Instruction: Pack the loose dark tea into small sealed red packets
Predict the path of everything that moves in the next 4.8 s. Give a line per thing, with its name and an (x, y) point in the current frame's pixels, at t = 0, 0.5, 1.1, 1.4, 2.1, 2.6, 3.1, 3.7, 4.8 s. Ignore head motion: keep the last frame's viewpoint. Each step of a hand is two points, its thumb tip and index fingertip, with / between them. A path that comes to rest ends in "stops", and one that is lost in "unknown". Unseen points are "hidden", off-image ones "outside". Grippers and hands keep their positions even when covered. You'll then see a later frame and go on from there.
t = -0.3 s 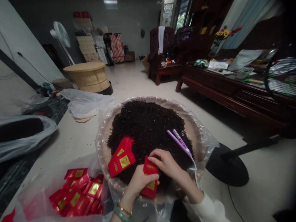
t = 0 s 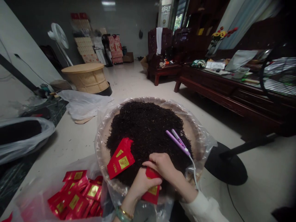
red tea packet with gold label: (152, 187) (148, 177) (148, 179) (147, 179) (146, 178) (147, 177) (146, 180) (145, 179) hidden
purple heat sealer: (179, 142) (177, 139) (155, 161) (154, 161) (157, 160) (156, 161) (154, 161) (171, 146) (174, 149)
left hand: (165, 181)/(160, 176) (158, 172)/(155, 168) (156, 171)/(153, 167) (144, 159)/(147, 157) (154, 169)/(152, 165) (151, 166)/(149, 160) (146, 161)/(148, 158) (146, 161)/(146, 159) unknown
right hand: (143, 161)/(150, 165) (172, 140)/(174, 133) (151, 165)/(148, 160) (151, 166)/(148, 163) (154, 165)/(151, 159) (151, 166)/(149, 163) (150, 166)/(149, 165) (167, 148)/(167, 141) (139, 161)/(133, 150)

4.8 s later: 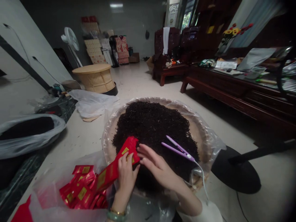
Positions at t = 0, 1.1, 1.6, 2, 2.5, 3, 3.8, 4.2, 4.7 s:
red tea packet with gold label: (128, 155) (129, 158) (149, 165) (152, 168) (153, 171) (152, 172) (156, 172) (152, 166) (139, 163)
right hand: (145, 158)/(139, 147) (152, 159)/(148, 157) (153, 165)/(156, 145) (155, 163)/(150, 156) (157, 161)/(155, 158) (156, 171)/(153, 173) (152, 177)/(151, 186) (155, 168)/(146, 168) (154, 156)/(151, 144)

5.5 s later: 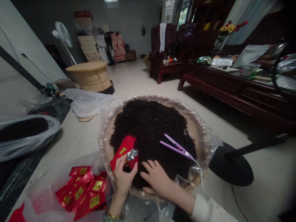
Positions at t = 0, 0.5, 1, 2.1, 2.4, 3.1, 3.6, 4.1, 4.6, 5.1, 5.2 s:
red tea packet with gold label: (131, 160) (133, 160) (141, 162) (144, 165) (143, 164) (143, 165) (146, 170) (149, 173) (152, 171) (148, 171) (146, 170)
handful of dark tea leaves: hidden hidden (166, 156) (155, 158) (154, 156) hidden hidden hidden hidden hidden hidden
left hand: (134, 161)/(128, 154) (134, 161)/(129, 153) (141, 164)/(139, 152) (145, 167)/(142, 154) (144, 168)/(142, 154) (146, 166)/(141, 155) (150, 175)/(148, 163) (156, 178)/(151, 160) (156, 186)/(152, 163) (153, 179)/(150, 167) (152, 177)/(150, 168)
right hand: (143, 188)/(141, 174) (159, 178)/(153, 161) (164, 160)/(161, 149) (156, 164)/(148, 151) (154, 161)/(148, 151) (145, 171)/(143, 164) (155, 166)/(146, 170) (158, 155)/(154, 150) (154, 157)/(157, 165) (160, 155)/(158, 153) (154, 168)/(152, 162)

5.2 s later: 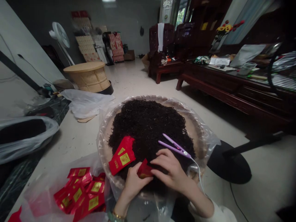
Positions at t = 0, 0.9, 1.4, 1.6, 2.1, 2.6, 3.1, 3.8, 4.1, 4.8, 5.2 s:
red tea packet with gold label: (145, 171) (147, 172) (146, 173) (146, 174) (146, 174) (145, 173) (143, 171) (144, 176) (144, 177) (148, 174) (149, 175)
left hand: (151, 178)/(149, 168) (153, 178)/(149, 174) (152, 175)/(147, 167) (152, 177)/(149, 169) (153, 182)/(149, 167) (153, 178)/(147, 170) (151, 174)/(145, 167) (151, 174)/(146, 169) (146, 167)/(143, 167) (143, 161)/(142, 160) (145, 162)/(142, 163)
right hand: (153, 169)/(150, 163) (148, 180)/(148, 178) (156, 160)/(151, 159) (152, 173)/(151, 176) (151, 167)/(149, 168) (148, 169)/(146, 168) (145, 176)/(144, 171) (142, 181)/(149, 182) (143, 171)/(147, 171) (150, 163)/(152, 166) (150, 164)/(152, 163)

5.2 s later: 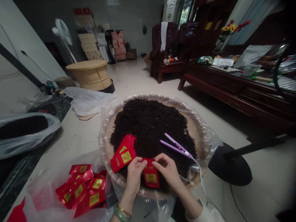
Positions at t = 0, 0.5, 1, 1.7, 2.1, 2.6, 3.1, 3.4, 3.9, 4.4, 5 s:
red tea packet with gold label: (151, 173) (150, 181) (152, 185) (156, 175) (153, 176) (155, 176) (152, 176) (151, 173) (151, 174) (151, 175) (153, 177)
purple heat sealer: (178, 146) (178, 146) (178, 146) (178, 146) (178, 146) (178, 146) (178, 146) (177, 146) (164, 158) (163, 168) (158, 171)
left hand: (147, 161)/(143, 161) (153, 185)/(151, 179) (152, 190)/(150, 185) (150, 175)/(149, 173) (150, 166)/(148, 162) (153, 166)/(153, 172) (158, 171)/(155, 166) (157, 168)/(154, 164) (158, 170)/(154, 166) (157, 169)/(155, 166) (160, 173)/(158, 171)
right hand: (151, 162)/(154, 161) (153, 180)/(153, 177) (154, 187)/(159, 185) (159, 173)/(154, 164) (157, 163)/(158, 158) (155, 165)/(157, 166) (153, 161)/(153, 165) (165, 147)/(166, 137) (161, 166)/(157, 153) (159, 180)/(155, 150) (153, 178)/(149, 162)

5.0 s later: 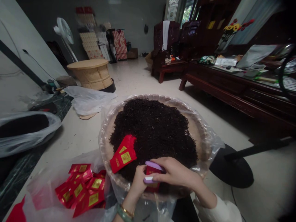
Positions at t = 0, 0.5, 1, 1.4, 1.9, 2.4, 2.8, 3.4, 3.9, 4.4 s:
purple heat sealer: (158, 173) (159, 165) (160, 165) (160, 164) (161, 162) (160, 162) (160, 162) (167, 150) (171, 152) (167, 150)
left hand: (160, 174)/(158, 172) (161, 173)/(159, 168) (156, 168)/(153, 159) (151, 161)/(152, 158) (158, 175)/(156, 166) (158, 174)/(155, 168) (159, 175)/(155, 169) (159, 173)/(156, 165) (148, 158)/(152, 162) unknown
right hand: (153, 180)/(149, 164) (154, 178)/(150, 164) (155, 170)/(151, 164) (153, 168)/(151, 165) (154, 167)/(154, 165) (154, 165)/(154, 166) (153, 165)/(153, 166) (158, 154)/(159, 148) (153, 162)/(151, 170) (163, 152)/(163, 143)

